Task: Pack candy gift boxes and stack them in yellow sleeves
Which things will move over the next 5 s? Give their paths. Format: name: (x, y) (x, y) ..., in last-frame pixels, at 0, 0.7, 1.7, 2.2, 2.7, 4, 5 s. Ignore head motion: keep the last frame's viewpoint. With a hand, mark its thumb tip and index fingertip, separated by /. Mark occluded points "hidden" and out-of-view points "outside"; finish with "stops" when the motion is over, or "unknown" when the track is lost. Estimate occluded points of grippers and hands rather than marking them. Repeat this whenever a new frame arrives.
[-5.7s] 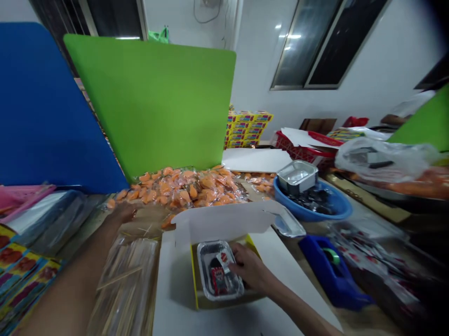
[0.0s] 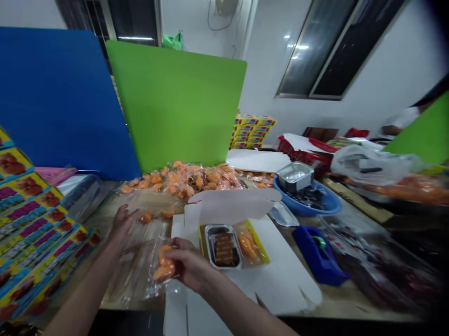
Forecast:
yellow printed candy gift box: (234, 242) (234, 242) (239, 253) (243, 224) (240, 223) (237, 226) (252, 221)
clear packet of orange candy: (164, 265) (225, 245) hidden hidden hidden hidden hidden
left hand: (143, 211)/(133, 206) (180, 225)/(179, 223) (207, 263)/(204, 238) (224, 222)/(216, 217) (220, 214)/(213, 212) (212, 231)/(213, 218) (234, 219)/(242, 216)
right hand: (163, 252)/(167, 245) (230, 237)/(227, 228) (264, 263)/(258, 231) (270, 230)/(258, 214) (269, 208)/(264, 205) (261, 226)/(246, 204) (339, 261)/(333, 263)

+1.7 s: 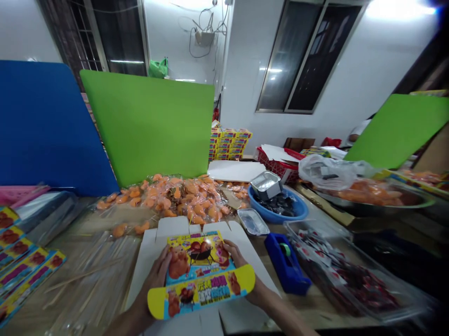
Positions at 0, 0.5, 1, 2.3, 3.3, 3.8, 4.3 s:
yellow printed candy gift box: (200, 269) (200, 238) (198, 237) (196, 241) (210, 234) stops
left hand: (171, 283)/(171, 255) (184, 238)/(180, 232) (183, 229)/(180, 227) (173, 247)/(177, 234) (194, 234)/(205, 229) (190, 234)/(201, 229) (194, 236)/(205, 233)
right hand: (223, 278)/(221, 244) (226, 242)/(221, 227) (228, 221)/(224, 218) (224, 239)/(209, 218) (300, 270)/(296, 273) (291, 262)/(290, 267) (295, 283)/(291, 289)

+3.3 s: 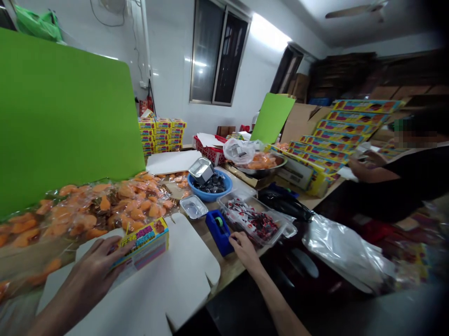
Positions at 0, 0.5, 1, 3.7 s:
right hand: (230, 238)/(228, 241) (223, 235)/(224, 239) (228, 251)/(227, 256) outside

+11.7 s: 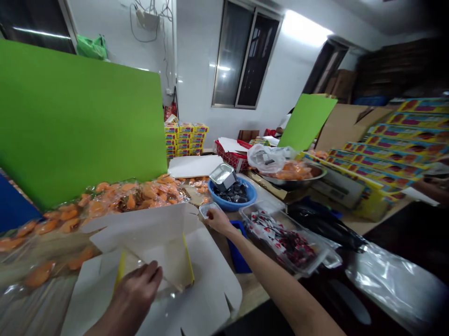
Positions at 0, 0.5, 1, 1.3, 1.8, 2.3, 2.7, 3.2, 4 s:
wrapped wooden chopsticks: (151, 270) (153, 267) (159, 261) stops
foil tray: (209, 213) (211, 214) (216, 218) (229, 232) (239, 242) (236, 240) (235, 239) (234, 237) (226, 241)
white and red sachet: hidden hidden hidden hidden hidden (242, 237) (239, 232) (235, 227) (226, 230)
dark red sachet: hidden hidden hidden hidden hidden hidden (271, 216) (244, 211) (231, 237)
left hand: (138, 286)/(159, 279) (185, 265)/(190, 264) (215, 209)/(217, 212) (223, 218)/(226, 216) (236, 224)/(238, 223) (232, 223)/(236, 222) (231, 220)/(234, 222) (229, 216)/(231, 217) (220, 220)/(220, 223)
right hand: (207, 220)/(208, 220) (211, 215)/(209, 216) (224, 221)/(221, 220) (266, 221)/(264, 219) (277, 230)/(275, 231) (283, 229)/(281, 234) (274, 216)/(273, 219) (245, 209)/(244, 208) (241, 193)/(239, 192)

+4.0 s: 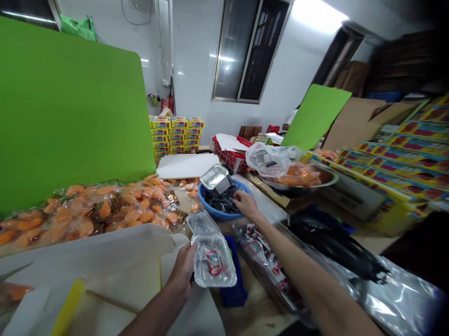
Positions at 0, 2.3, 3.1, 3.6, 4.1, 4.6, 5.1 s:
foil tray: (213, 260) hidden hidden (120, 296) hidden hidden hidden
brown candy packet: hidden hidden hidden hidden hidden (113, 193) (125, 207)
left hand: (203, 242)/(204, 244) (74, 243)/(77, 237) (87, 203)/(88, 199) unknown
right hand: (235, 201)/(233, 200) (116, 232)/(109, 222) (150, 202)/(146, 200) (170, 201)/(171, 201) unknown

